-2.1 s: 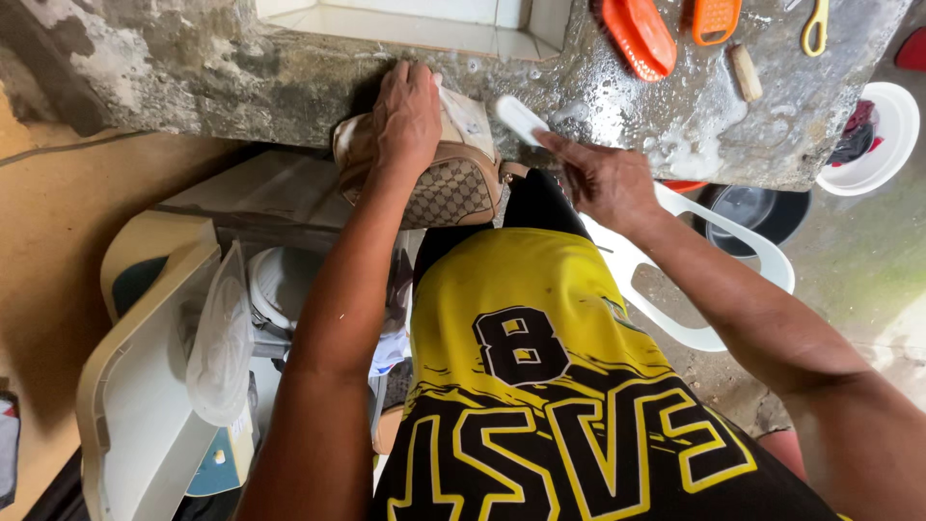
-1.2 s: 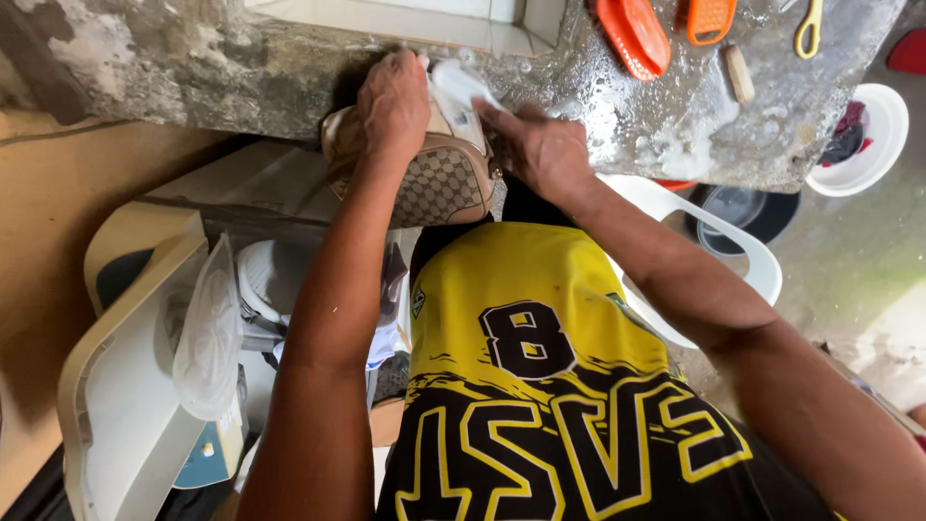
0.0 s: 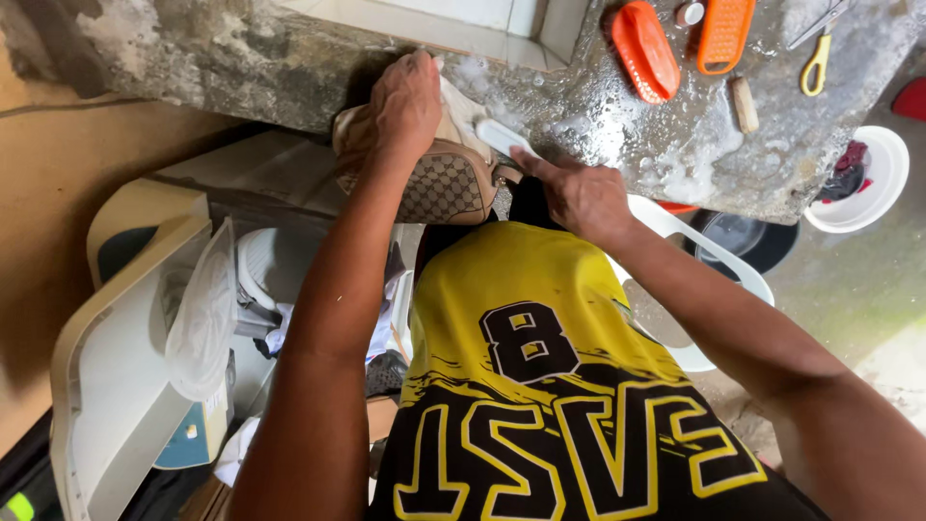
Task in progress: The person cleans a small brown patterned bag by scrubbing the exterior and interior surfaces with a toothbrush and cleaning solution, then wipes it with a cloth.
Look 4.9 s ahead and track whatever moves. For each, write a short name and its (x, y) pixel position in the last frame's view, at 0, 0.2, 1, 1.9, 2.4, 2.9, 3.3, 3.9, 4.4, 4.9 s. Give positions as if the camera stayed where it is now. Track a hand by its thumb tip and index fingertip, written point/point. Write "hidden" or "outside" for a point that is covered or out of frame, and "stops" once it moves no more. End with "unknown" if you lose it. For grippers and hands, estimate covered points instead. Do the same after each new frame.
white brush with green bristles: (518, 148) (480, 116) (498, 156) (463, 91) (468, 67) (486, 102) (486, 99) (503, 140) (519, 145) (465, 134)
right hand: (541, 187)/(517, 151) (498, 166)/(482, 116) (521, 187)/(500, 148) (490, 135)/(478, 87) (488, 116)/(473, 70) (513, 147)/(495, 103) (512, 142)/(497, 101) (532, 176)/(507, 136) (544, 179)/(524, 141) (496, 170)/(466, 128)

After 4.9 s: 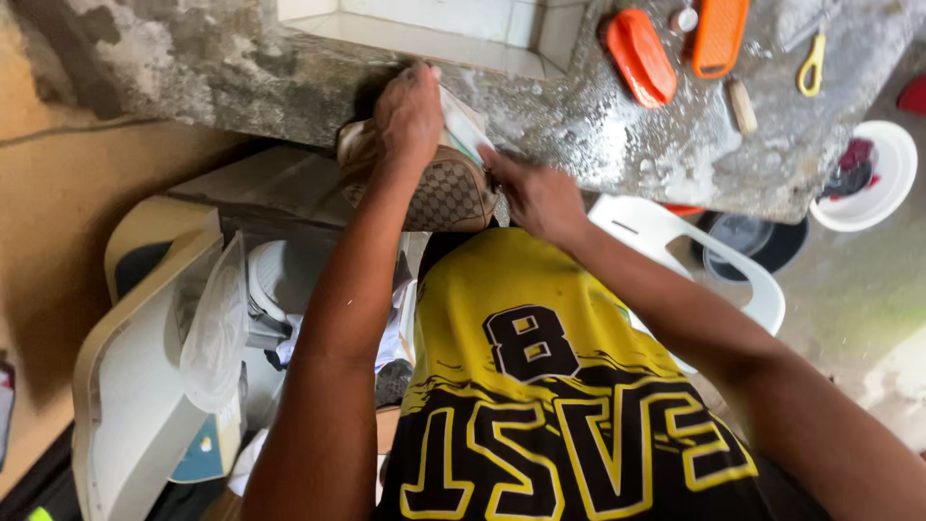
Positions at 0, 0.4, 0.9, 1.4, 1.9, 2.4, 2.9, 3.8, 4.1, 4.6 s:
small brown patterned bag: (440, 171) (453, 164) (443, 201) (420, 206) (394, 181) (443, 247) (483, 210) (508, 172) (504, 177) (499, 171)
white brush with green bristles: (477, 148) (542, 72) (454, 97) (429, 97) (375, 230) (448, 127) (554, 103) (569, 119) (526, 107) (578, 136)
left hand: (434, 75)/(424, 92) (433, 114)/(425, 122) (402, 166)/(407, 164) (399, 212)/(373, 213) (352, 216)/(329, 201) (391, 222)/(387, 197) (443, 192)/(449, 176) (494, 87)/(491, 81) (477, 85)/(477, 80) (471, 85)/(469, 75)
right hand: (506, 182)/(479, 142) (533, 119)/(530, 122) (462, 181)/(456, 154) (437, 175)/(440, 159) (409, 276)/(408, 244) (445, 197)/(467, 191) (527, 168)/(549, 165) (596, 136)/(597, 119) (562, 137)/(537, 110) (617, 165)/(576, 138)

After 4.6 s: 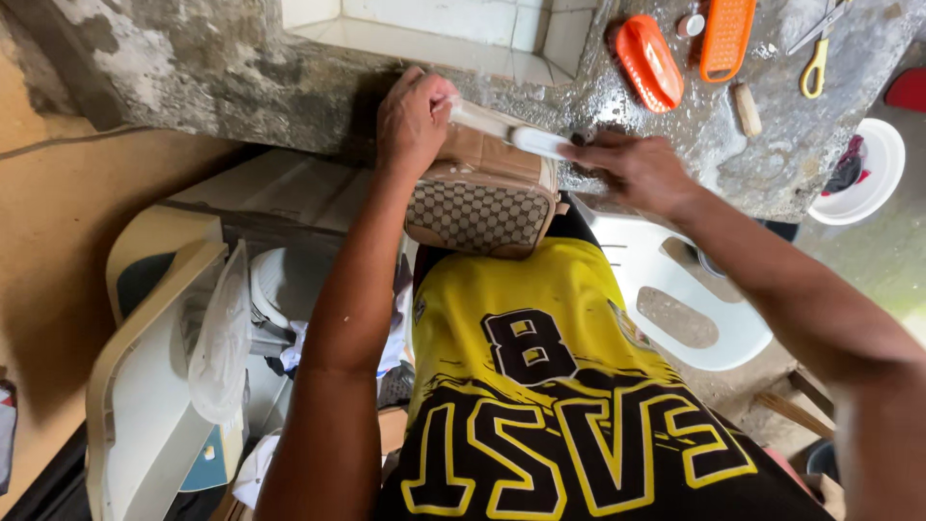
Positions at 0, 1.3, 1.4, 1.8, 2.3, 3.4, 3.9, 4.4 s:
white brush with green bristles: (556, 146) (547, 186) (542, 187) (537, 187) (542, 196) (536, 142) (540, 150) (552, 144)
left hand: (448, 105)/(445, 95) (486, 126)/(477, 110) (481, 125)/(474, 110) (483, 114)/(475, 104) (487, 111)/(472, 101) (470, 119)/(462, 93) (486, 150)/(450, 121) (490, 169)/(451, 120)
right hand: (596, 171)/(554, 149) (571, 213)/(546, 182) (573, 215)/(547, 181) (578, 215)/(548, 188) (571, 231)/(548, 194) (554, 185)/(539, 142) (563, 176)/(538, 145) (574, 171)/(546, 140)

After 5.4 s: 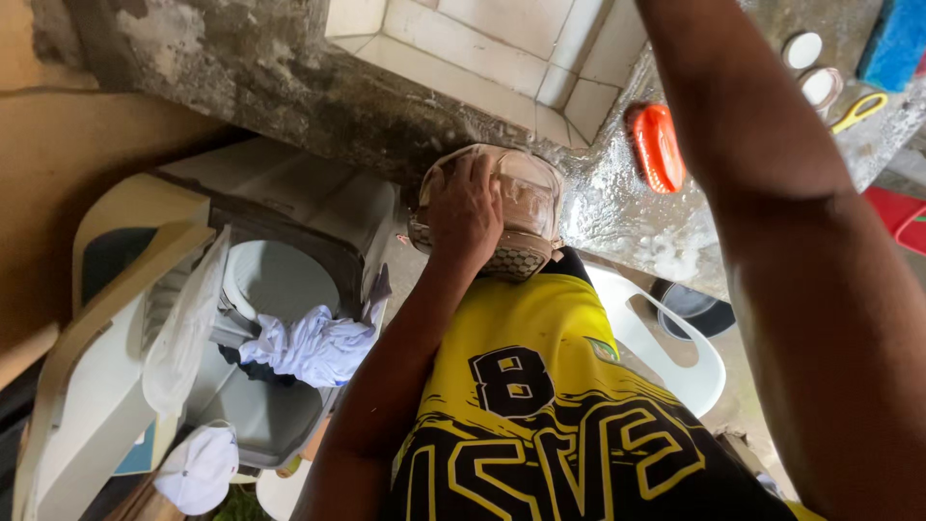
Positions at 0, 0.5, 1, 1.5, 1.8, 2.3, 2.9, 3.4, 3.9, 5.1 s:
small brown patterned bag: (506, 210) (505, 219) (509, 220) (507, 216) (509, 226) (509, 228) (510, 223) (506, 225) (519, 214) (537, 209)
white brush with green bristles: hidden (537, 177) (576, 188) (596, 195) (513, 169) (510, 168) (561, 194) (549, 181) (567, 174) (539, 147)
left hand: (499, 186)/(486, 156) (493, 187)/(476, 170) (491, 184)/(476, 169) (492, 190)/(469, 167) (487, 191)/(469, 165) (489, 191)/(468, 164) (490, 192)/(470, 169) (455, 178)/(434, 174) (466, 164)/(443, 173) (487, 195)/(447, 192)

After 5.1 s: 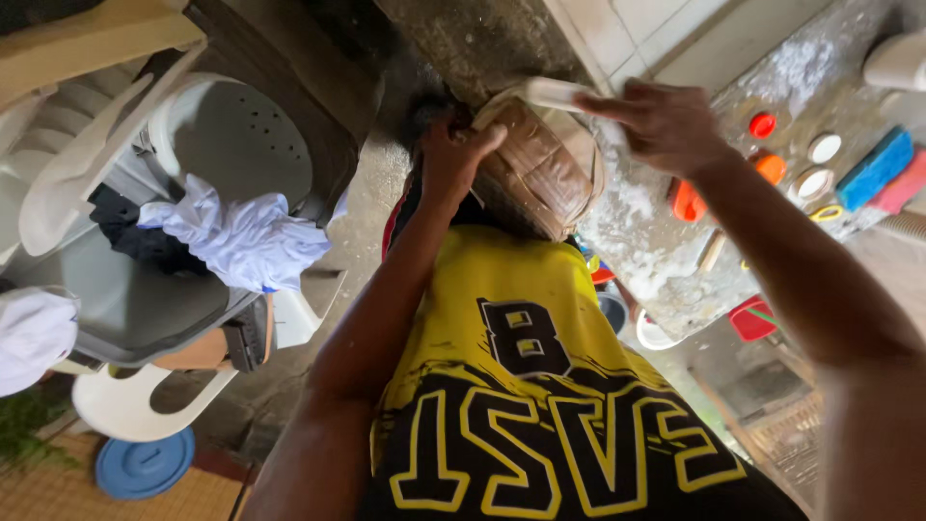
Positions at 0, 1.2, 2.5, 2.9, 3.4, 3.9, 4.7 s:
small brown patterned bag: (535, 166) (528, 173) (520, 168) stops
white brush with green bristles: (572, 97) (567, 93) (585, 193) (592, 216) hidden hidden (569, 129)
left hand: (498, 129)/(445, 118) (514, 147)/(453, 119) (506, 131)/(445, 120) (498, 127)/(447, 123) (501, 125)/(436, 118) (509, 129)/(448, 125) (509, 122)/(458, 117)
right hand: (601, 116)/(570, 99) (597, 104)/(560, 102) (588, 234)/(586, 194) (594, 244)/(589, 208) unknown

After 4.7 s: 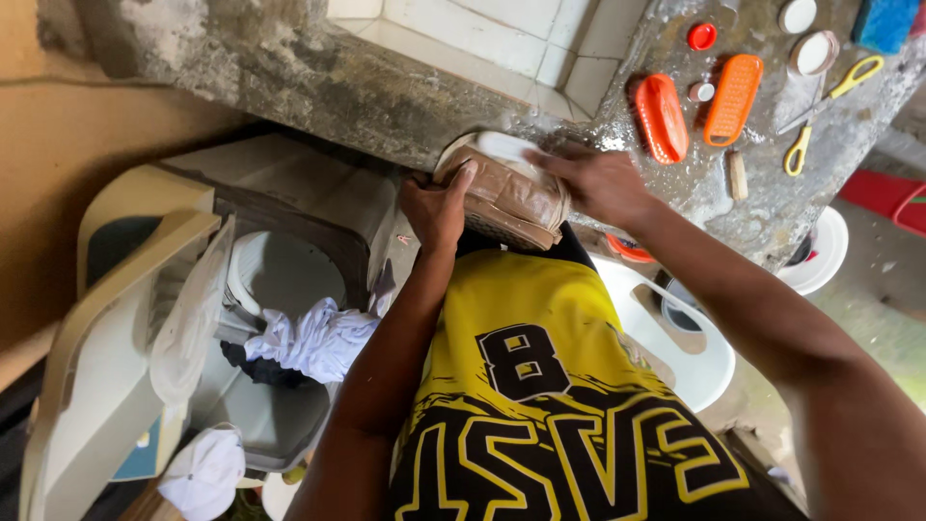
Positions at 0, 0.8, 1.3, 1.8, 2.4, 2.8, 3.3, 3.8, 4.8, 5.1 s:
white brush with green bristles: (521, 151) (503, 141) (515, 151) (525, 152) (551, 182) (581, 196) (591, 203) (596, 209) (633, 129) (555, 158)
left hand: (470, 164)/(434, 175) (471, 155)/(425, 170) (467, 148)/(423, 166) (463, 172)/(431, 179) (479, 149)/(454, 136) (482, 147)/(457, 129) (479, 149)/(455, 133) (480, 151)/(454, 134) (484, 168)/(473, 160) (493, 165)/(486, 164)
right hand: (536, 183)/(510, 147) (542, 182)/(507, 144) (537, 191)/(519, 149) (535, 189)/(527, 146) (576, 232)/(562, 191) (596, 233)/(585, 196) (591, 230)/(586, 195) (607, 242)/(596, 208) (620, 164)/(626, 153) (548, 200)/(557, 167)

